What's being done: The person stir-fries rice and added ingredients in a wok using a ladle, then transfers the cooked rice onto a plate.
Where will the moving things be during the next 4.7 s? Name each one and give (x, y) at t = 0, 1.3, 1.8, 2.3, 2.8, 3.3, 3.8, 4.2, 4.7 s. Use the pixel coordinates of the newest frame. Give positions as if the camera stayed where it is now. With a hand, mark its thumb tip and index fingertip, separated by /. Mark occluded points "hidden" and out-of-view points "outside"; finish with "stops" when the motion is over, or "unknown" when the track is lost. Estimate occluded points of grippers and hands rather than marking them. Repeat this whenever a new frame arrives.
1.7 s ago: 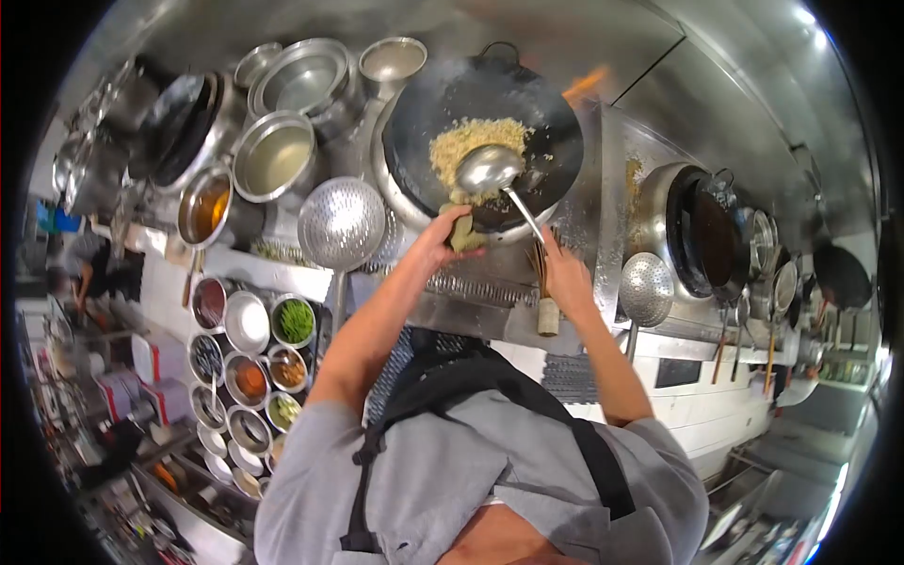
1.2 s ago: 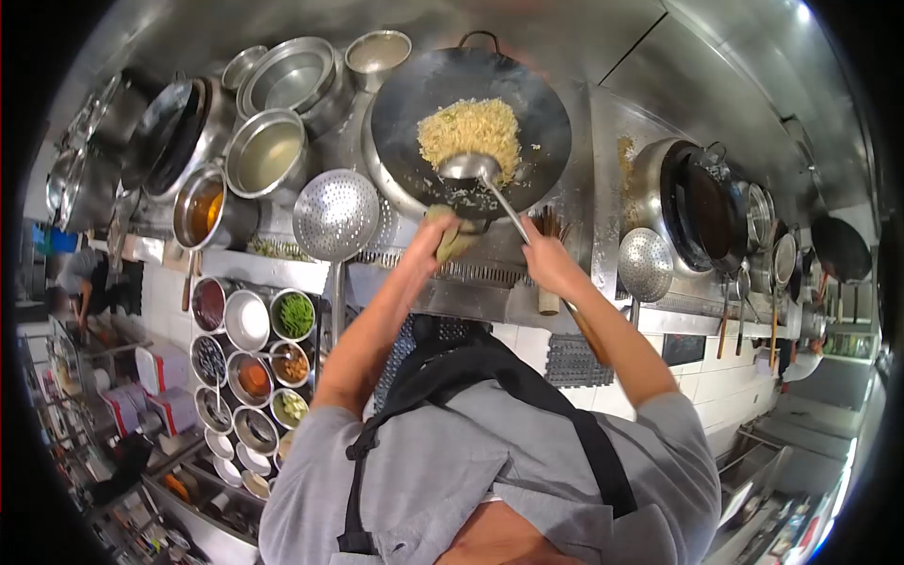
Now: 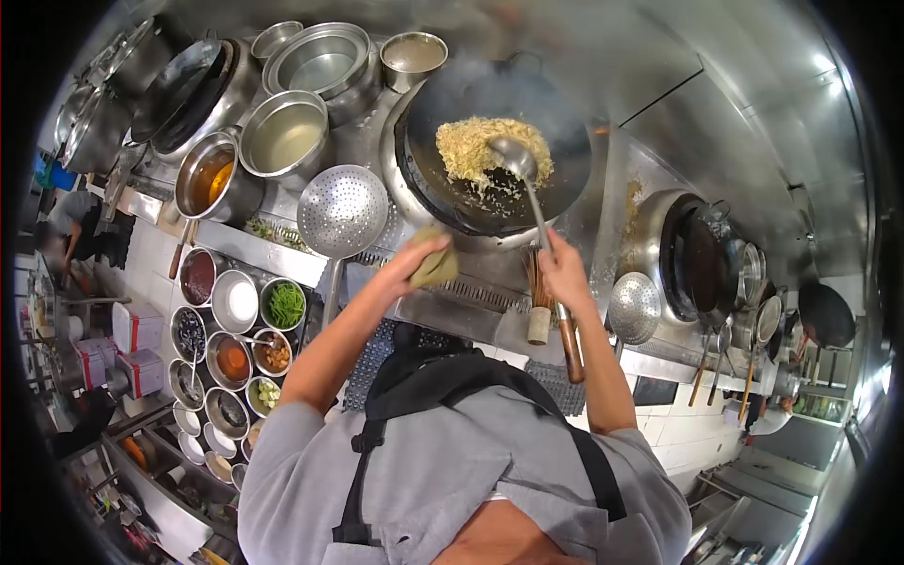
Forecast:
black wok: (497, 148) (500, 148) (498, 150) (500, 157) (487, 178) (499, 163) (487, 181) (491, 178) (485, 184)
metal ladle with wooden handle: (540, 222) (539, 201) (529, 226) (526, 228) (517, 269) (525, 233) (515, 240) (520, 233) (514, 275)
olive green cloth: (435, 260) (377, 321) (467, 231) (455, 253) (451, 261) (455, 267) (435, 300) (438, 297) (437, 312)
fried rice: (487, 148) (497, 154) (494, 156) (498, 157) (480, 184) (501, 166) (504, 159) (512, 151) (501, 169)
left hand: (444, 243)/(448, 238) (378, 307)/(385, 302) (471, 210)/(479, 217) (459, 246)/(463, 238) (460, 248)/(465, 244) (455, 269)/(461, 256) (447, 282)/(454, 272) (449, 282)/(455, 266) (449, 288)/(454, 277)
right hand: (544, 257)/(552, 227) (540, 199)/(535, 199) (532, 263)/(543, 234) (535, 276)/(538, 238) (530, 301)/(530, 266) (530, 276)/(540, 244) (519, 285)/(531, 253) (521, 274)/(536, 245) (520, 297)/(531, 267)

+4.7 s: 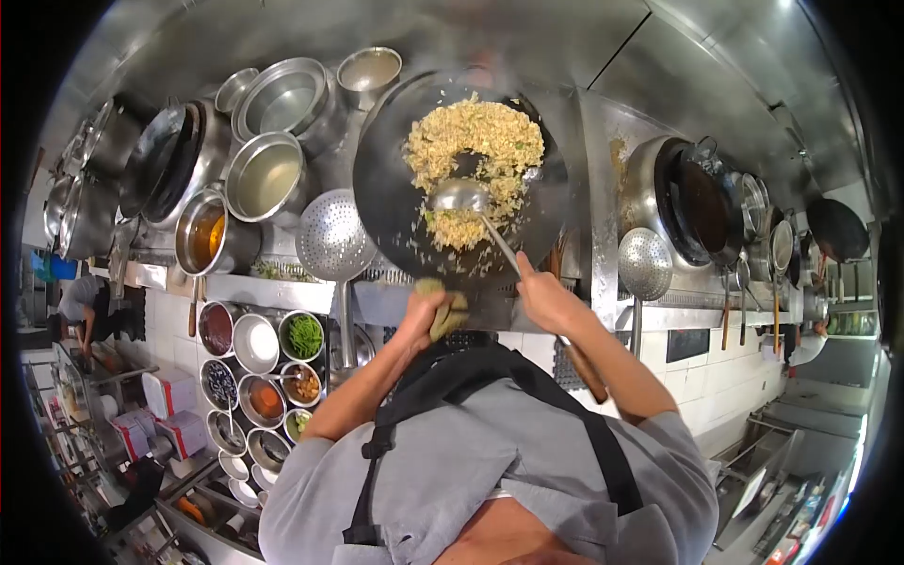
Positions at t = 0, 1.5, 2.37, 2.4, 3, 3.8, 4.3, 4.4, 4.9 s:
black wok: (460, 177) (471, 134) (470, 135) (470, 135) (469, 134) (473, 141) (465, 166) (466, 170) (463, 173)
metal ladle with wooden handle: (510, 257) (507, 185) (548, 178) (544, 187) (516, 170) (511, 222) (513, 203) (512, 224) (502, 214)
olive green cloth: (445, 309) (451, 228) (452, 229) (452, 229) (452, 226) (465, 231) (440, 298) stops
fried rice: (473, 158) (455, 150) (459, 144) (459, 144) (462, 147) (470, 152) (477, 119) (472, 136) (474, 129)
left hand: (451, 284)/(454, 273) (454, 212)/(460, 211) (455, 212)/(460, 210) (455, 212)/(460, 210) (456, 211)/(460, 208) (463, 218)/(469, 217) (447, 274)/(449, 260) (447, 273)/(448, 259) (447, 277)/(450, 268)
right hand: (521, 277)/(525, 246) (508, 193)/(507, 183) (549, 195)/(540, 192) (544, 196)/(535, 192) (512, 184)/(508, 184) (523, 265)/(527, 230) (524, 241)/(528, 203) (524, 262)/(527, 225) (516, 261)/(522, 226)

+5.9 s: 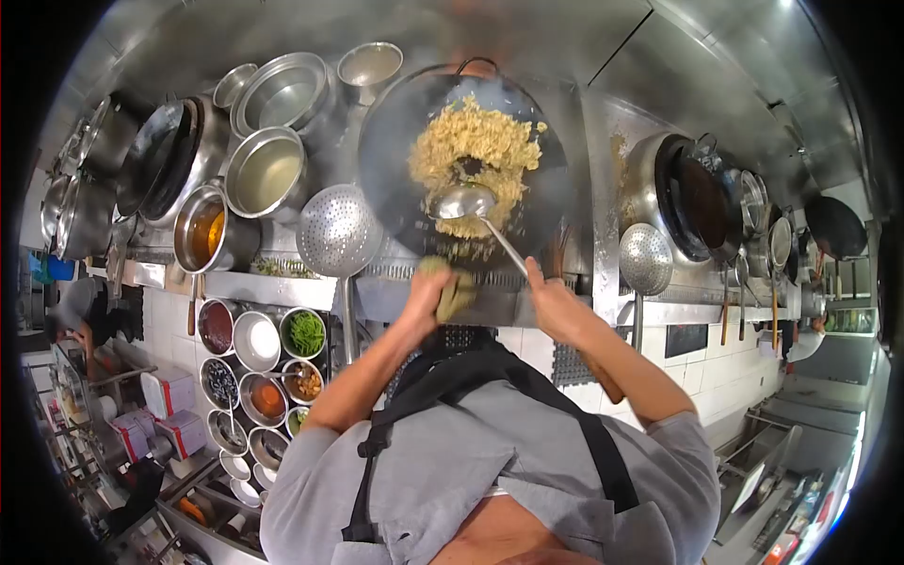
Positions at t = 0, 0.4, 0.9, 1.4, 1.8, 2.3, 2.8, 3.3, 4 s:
black wok: (463, 169) (468, 164) (468, 131) (468, 127) (471, 131) (475, 131) (475, 132) (477, 133) (477, 140)
metal ladle with wooden handle: (518, 261) (522, 236) (544, 188) (501, 178) (519, 173) (533, 175) (504, 184) (522, 188) (519, 210)
olive green cloth: (451, 288) (451, 291) (455, 222) (453, 220) (452, 220) (451, 223) (449, 223) (451, 223) (461, 224)
fried rice: (475, 155) (477, 139) (469, 146) (455, 140) (461, 141) (472, 141) (478, 140) (470, 145) (475, 154)
left hand: (453, 265)/(454, 259) (457, 268)/(456, 259) (459, 205)/(463, 204) (459, 206)/(463, 203) (459, 207)/(461, 205) (454, 207)/(461, 203) (452, 207)/(459, 205) (454, 205)/(459, 202) (463, 210)/(468, 207)
right hand: (536, 293)/(536, 254) (538, 287)/(543, 249) (529, 204)/(541, 186) (495, 188)/(492, 184) (515, 190)/(509, 183) (533, 194)/(525, 184) (508, 184)/(506, 189) (532, 201)/(531, 174) (531, 257)/(537, 223)

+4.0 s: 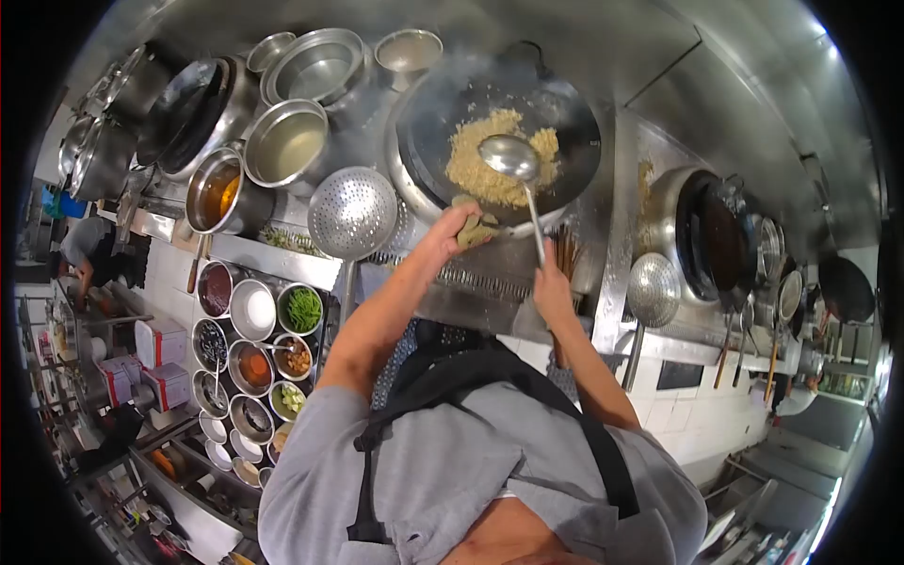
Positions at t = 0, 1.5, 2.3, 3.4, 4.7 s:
black wok: (504, 144) (500, 135) (487, 152) (507, 133) (509, 133)
metal ladle with wooden handle: (535, 222) (565, 167) (528, 270) (552, 168) (565, 184)
olive green cloth: (475, 226) (466, 225) (459, 242) (471, 225) (470, 225)
fried rice: (500, 158) (487, 144) (483, 164) (505, 139) (509, 135)
left hand: (479, 213)/(484, 210) (473, 208)/(479, 205) (466, 229)/(471, 225) (479, 209)/(482, 206) (478, 208)/(481, 207)
right hand: (540, 271)/(551, 238) (551, 177)/(554, 160) (541, 296)/(543, 259) (547, 181)/(545, 184) (559, 203)/(573, 179)

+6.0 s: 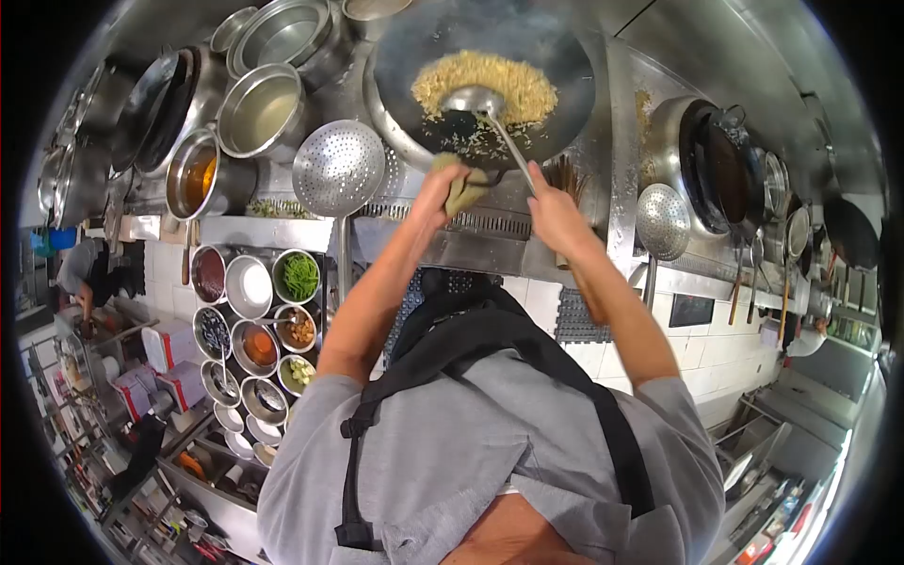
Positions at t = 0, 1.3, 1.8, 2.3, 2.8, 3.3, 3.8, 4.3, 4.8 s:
black wok: (483, 85) (487, 69) (490, 63) (488, 63) (482, 86) (482, 86) (489, 93) (416, 209) (329, 438)
metal ladle with wooden handle: (521, 164) (560, 169) (528, 128) (520, 150) (553, 200) (531, 188) (511, 205) (521, 281) (450, 336)
olive green cloth: (462, 186) (463, 162) (462, 162) (460, 161) (467, 181) (442, 180) (437, 223) (407, 331) (496, 460)
fried rice: (484, 85) (485, 77) (479, 77) (495, 57) (488, 85) (490, 69) (492, 110) (433, 241) (378, 432)
left hand: (465, 175)/(470, 169) (466, 148)/(473, 148) (467, 145)/(475, 143) (469, 144)/(475, 143) (471, 163)/(478, 162) (452, 166)/(457, 160) (441, 209)/(439, 189) (410, 320)/(410, 304) (486, 462)/(455, 448)
right hand: (536, 206)/(539, 167) (575, 214)/(580, 180) (526, 136)/(534, 106) (538, 181)/(534, 144) (571, 229)/(568, 189) (539, 242)/(553, 208) (517, 197)/(503, 194) (535, 299)/(518, 290) (539, 316)/(498, 315)

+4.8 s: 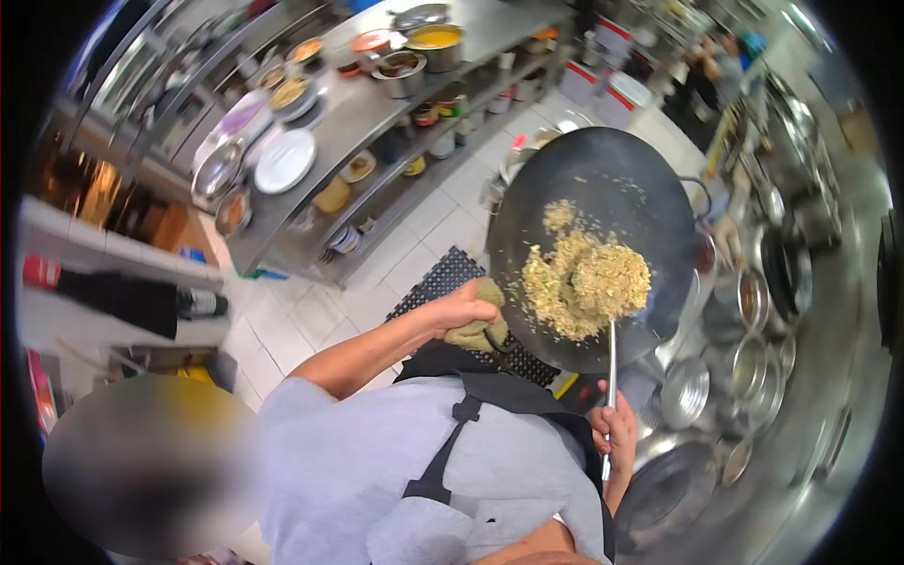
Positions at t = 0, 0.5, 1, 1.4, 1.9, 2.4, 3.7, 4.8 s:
black wok: (593, 250) (534, 251) (460, 272) (462, 336) (492, 406) (494, 430) (468, 485) (509, 471)
metal ladle with wooden handle: (613, 360) (661, 313) (596, 152) (498, 143) (476, 154) (481, 153) (502, 437) (575, 460)
olive green cloth: (480, 319) (518, 384) (545, 381) (576, 407) (600, 434) (577, 450) (542, 472) (579, 468)
fried rice: (582, 282) (562, 283) (498, 280) (495, 326) (516, 388) (516, 414) (473, 479) (532, 498)
left hand: (494, 316)/(507, 300) (524, 372)/(517, 346) (539, 375)/(517, 352) (567, 406)/(546, 395) (586, 438)/(583, 426) (565, 453)/(559, 441) (541, 474)/(532, 467) (560, 472)/(556, 466)
right hand: (605, 406)/(599, 385) (672, 324)/(652, 315) (606, 155)/(583, 160) (509, 155)/(496, 155) (494, 168)/(478, 147) (504, 186)/(489, 157) (515, 430)/(512, 436) (590, 451)/(584, 458)

